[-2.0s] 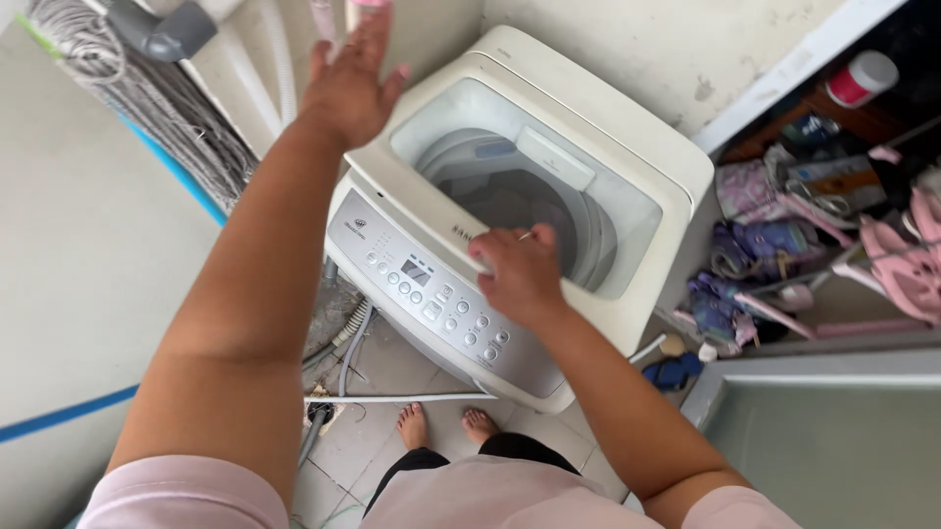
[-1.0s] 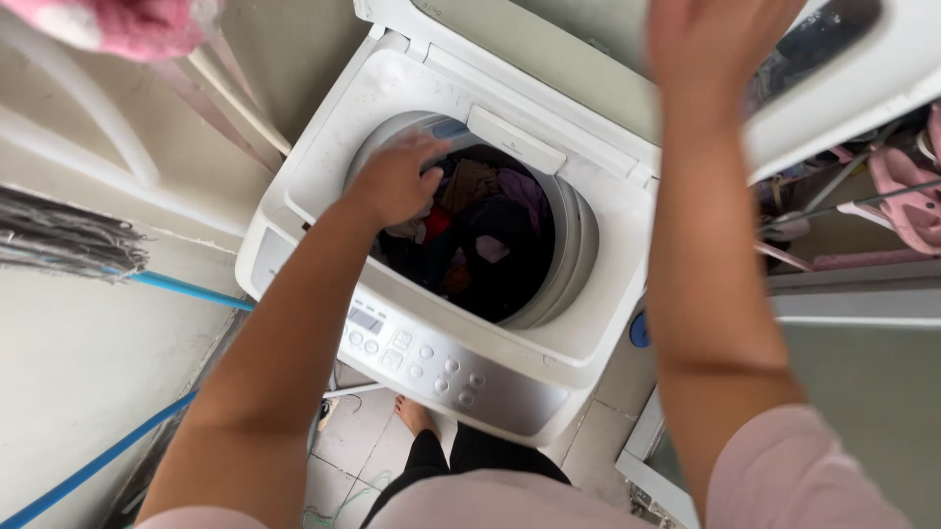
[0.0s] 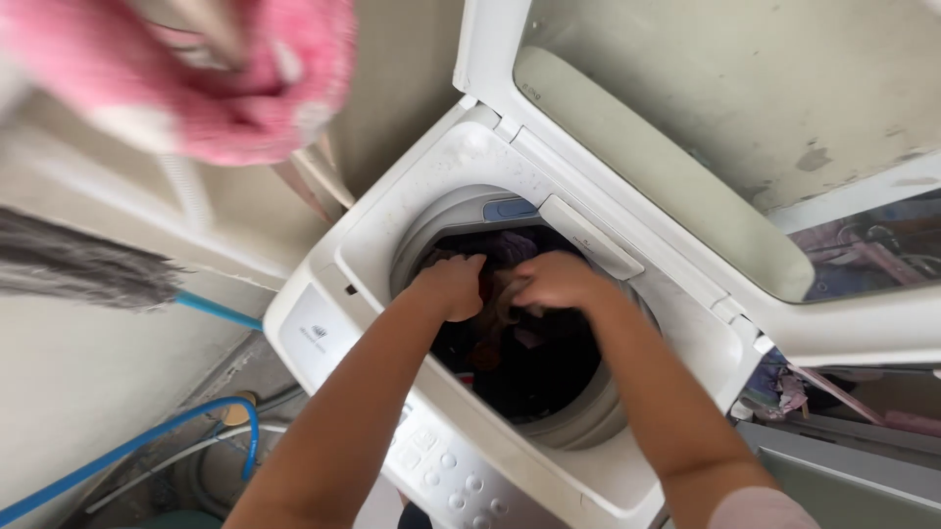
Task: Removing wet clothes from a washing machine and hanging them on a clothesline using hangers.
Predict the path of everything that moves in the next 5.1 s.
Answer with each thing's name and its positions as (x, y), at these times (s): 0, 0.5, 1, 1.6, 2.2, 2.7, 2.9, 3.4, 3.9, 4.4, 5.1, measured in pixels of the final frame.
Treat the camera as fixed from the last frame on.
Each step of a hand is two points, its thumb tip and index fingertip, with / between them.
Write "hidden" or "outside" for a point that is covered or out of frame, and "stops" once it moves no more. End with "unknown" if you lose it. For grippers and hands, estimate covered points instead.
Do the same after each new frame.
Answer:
brown elastic-waist pants: (500, 298) (643, 220) hidden hidden hidden hidden hidden hidden hidden hidden hidden
left hand: (479, 308)/(482, 260) (615, 230)/(590, 101) unknown
right hand: (520, 306)/(525, 291) outside unknown

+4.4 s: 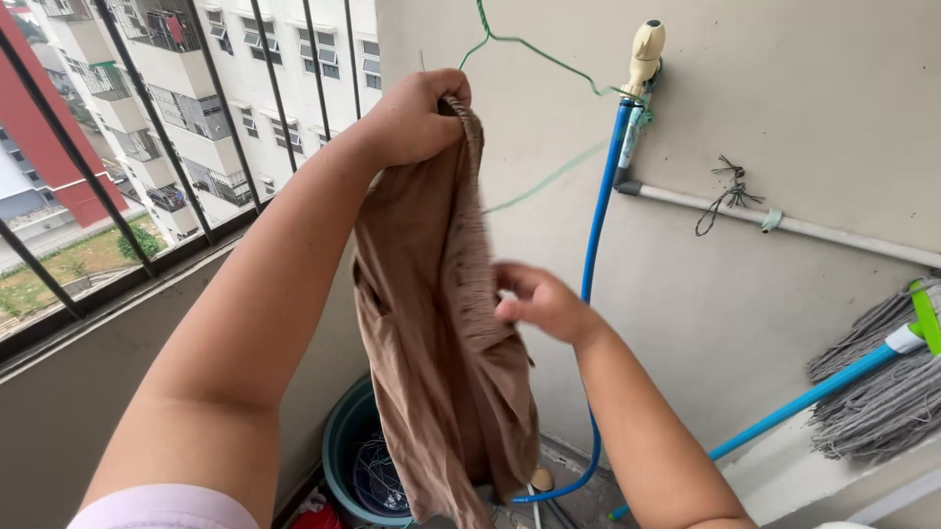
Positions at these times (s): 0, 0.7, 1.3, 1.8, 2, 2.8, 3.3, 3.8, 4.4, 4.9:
brown elastic-waist pants: (441, 331) (429, 355) (479, 226) (480, 56) (463, 8) (425, 132) stops
green wire hanger: (522, 118) (446, 221) (473, 24) outside outside hidden hidden hidden hidden hidden
left hand: (447, 123)/(458, 106) (366, 262)/(390, 235) (405, 100)/(409, 61) outside outside (467, 158)/(477, 130) (707, 469)/(726, 474) outside outside outside
right hand: (504, 303)/(482, 268) (626, 263)/(624, 240) (606, 89)/(595, 85) outside outside (488, 133)/(528, 81) (712, 519)/(721, 504) outside outside outside

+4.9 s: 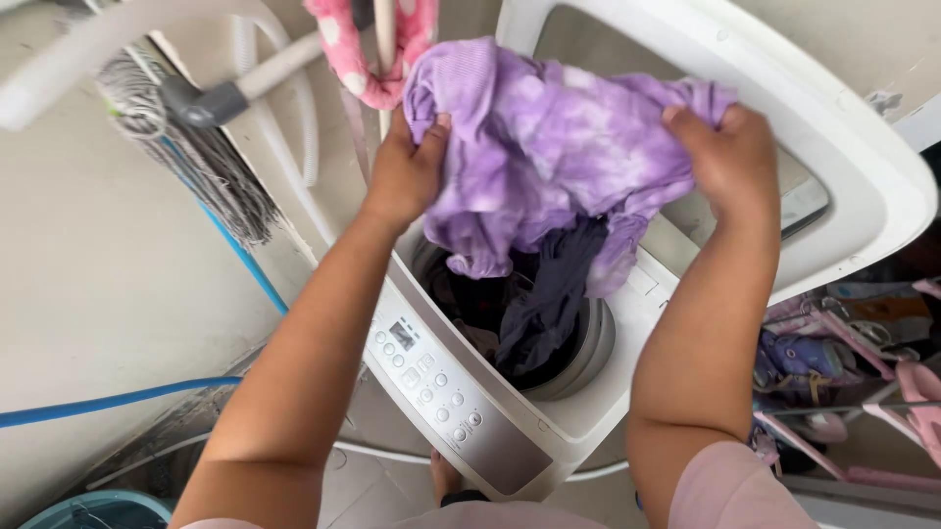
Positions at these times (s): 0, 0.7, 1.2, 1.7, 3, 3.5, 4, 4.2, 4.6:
purple tie-dye hoodie: (551, 154) (171, 273) outside outside outside outside hidden hidden hidden
left hand: (454, 129)/(437, 101) outside outside unknown
right hand: (655, 122)/(656, 130) (425, 359)/(453, 180) outside unknown

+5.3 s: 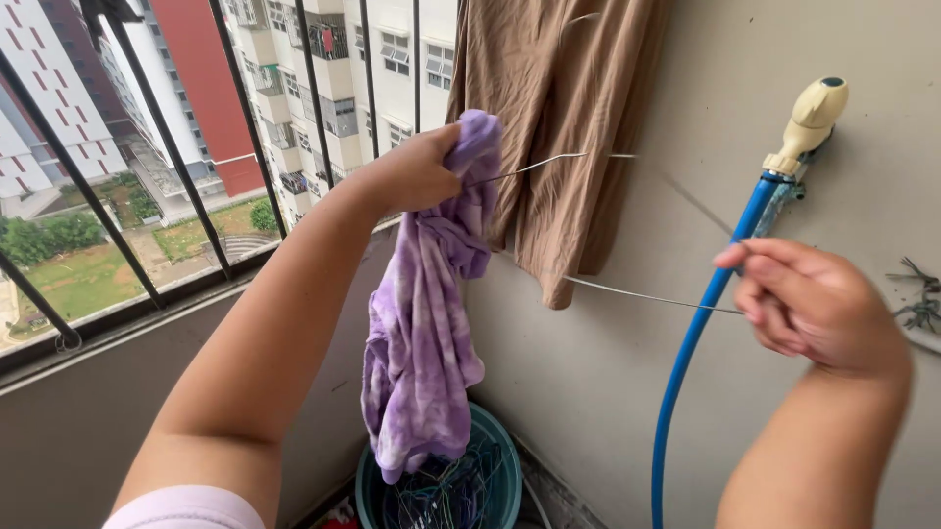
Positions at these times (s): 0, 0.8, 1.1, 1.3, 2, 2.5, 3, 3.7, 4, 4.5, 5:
purple tie-dye hoodie: (426, 316) (468, 303) (429, 292) (433, 323) (459, 318) (456, 317) (500, 291) (588, 62) outside outside (527, 64)
gray wire hanger: (610, 228) (692, 175) (490, 187) (425, 179) (447, 171) (475, 170) (518, 126) outside outside outside hidden
left hand: (452, 177)/(474, 151) (528, 82)/(528, 72) (436, 120)/(420, 122) (394, 178)/(375, 168) (407, 171)/(399, 169) (440, 173)/(431, 169) (416, 180)/(416, 141) (435, 38)/(409, 35) outside outside outside
right hand: (765, 262)/(727, 263) (530, 304)/(513, 235) (534, 302)/(541, 268) (601, 265)/(607, 245) (620, 200)/(596, 190) (614, 201)/(614, 186) (645, 152)/(669, 157) outside outside outside outside

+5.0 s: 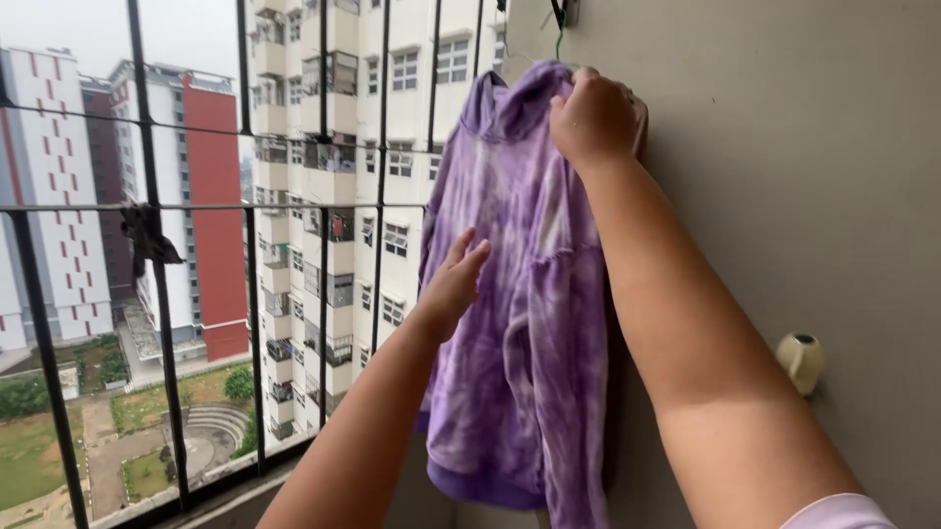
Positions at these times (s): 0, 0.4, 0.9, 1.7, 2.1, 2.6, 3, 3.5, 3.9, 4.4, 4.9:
purple tie-dye hoodie: (522, 294) (470, 336) stops
left hand: (489, 247)/(476, 232) (535, 496)/(533, 458) outside unknown
right hand: (560, 94)/(582, 83) outside outside unknown

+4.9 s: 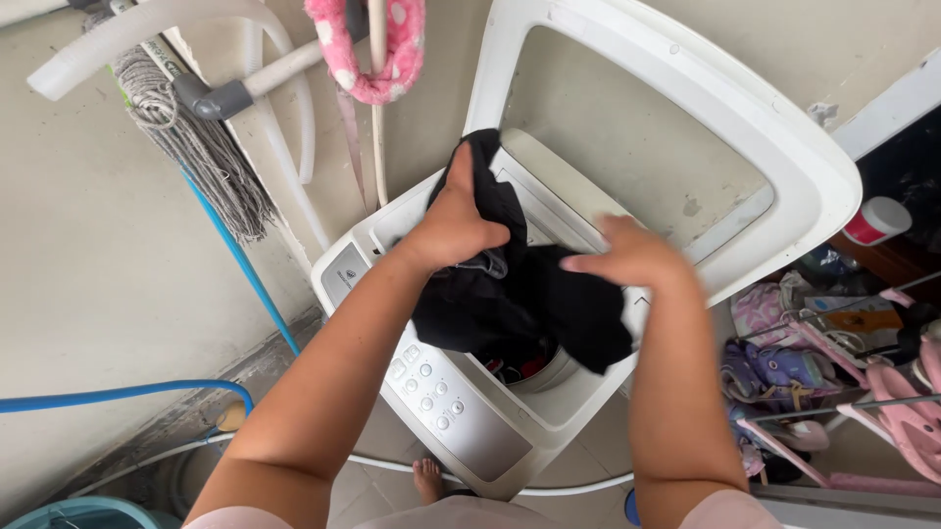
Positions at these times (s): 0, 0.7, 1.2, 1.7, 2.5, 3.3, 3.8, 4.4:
black jeans: (507, 287) (459, 287) (454, 292) (404, 239) (345, 244) (363, 321) outside outside
left hand: (500, 230)/(466, 141) (401, 224)/(399, 227) (444, 261)/(424, 250) (332, 218)/(341, 173) (269, 202)/(296, 148) (322, 295)/(351, 262) outside outside
right hand: (566, 255)/(594, 210) (525, 309)/(534, 295) (529, 233)/(508, 245) (505, 297)/(515, 291) (509, 308)/(522, 316) (432, 284)/(418, 282) (179, 337)/(170, 318) outside

